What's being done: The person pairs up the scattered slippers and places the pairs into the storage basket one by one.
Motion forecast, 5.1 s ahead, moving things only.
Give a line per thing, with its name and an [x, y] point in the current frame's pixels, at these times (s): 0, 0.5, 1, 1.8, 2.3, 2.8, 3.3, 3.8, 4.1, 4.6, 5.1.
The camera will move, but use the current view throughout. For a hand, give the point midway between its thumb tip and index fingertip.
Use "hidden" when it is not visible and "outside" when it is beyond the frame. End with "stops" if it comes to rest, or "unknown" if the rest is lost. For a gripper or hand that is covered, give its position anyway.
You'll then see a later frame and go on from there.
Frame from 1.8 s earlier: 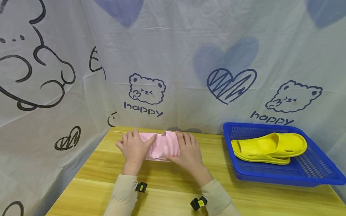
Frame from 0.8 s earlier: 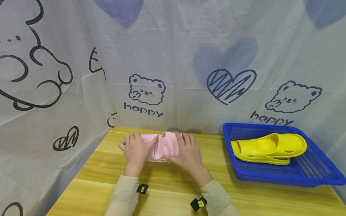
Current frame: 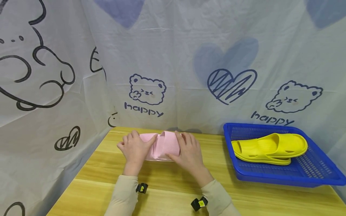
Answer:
nested pair of pink slippers: [159, 147] [162, 148] [165, 149] [168, 149] [172, 148] [176, 147] [182, 144] [188, 142] [191, 141] [198, 139] [206, 137]
left hand: [148, 136] [151, 136] [154, 137] [158, 139] [160, 139] [161, 138] [161, 136] [164, 136] [167, 137] [171, 138] [176, 140]
right hand: [170, 141] [172, 140] [175, 141] [179, 140] [181, 138] [185, 136] [191, 133] [196, 131] [199, 129] [206, 127] [215, 125]

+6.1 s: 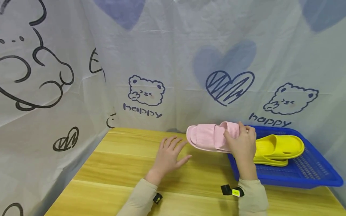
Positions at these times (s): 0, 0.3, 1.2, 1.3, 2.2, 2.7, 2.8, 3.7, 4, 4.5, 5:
nested pair of pink slippers: [220, 137] [228, 138] [247, 142] [249, 143] [263, 147] [270, 151] [271, 151] [269, 159] [269, 160] [268, 163] [269, 164]
left hand: [187, 147] [194, 148] [213, 155] [214, 156] [229, 168] unknown
right hand: [229, 126] [238, 127] [257, 130] [259, 131] [273, 136] [280, 140] [281, 140] [275, 143] [273, 144] [272, 148] [272, 150]

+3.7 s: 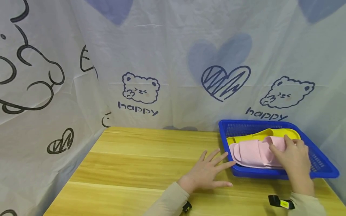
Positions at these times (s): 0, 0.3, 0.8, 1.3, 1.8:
right hand: [272, 138] [270, 139] [269, 143] [269, 145] [269, 148]

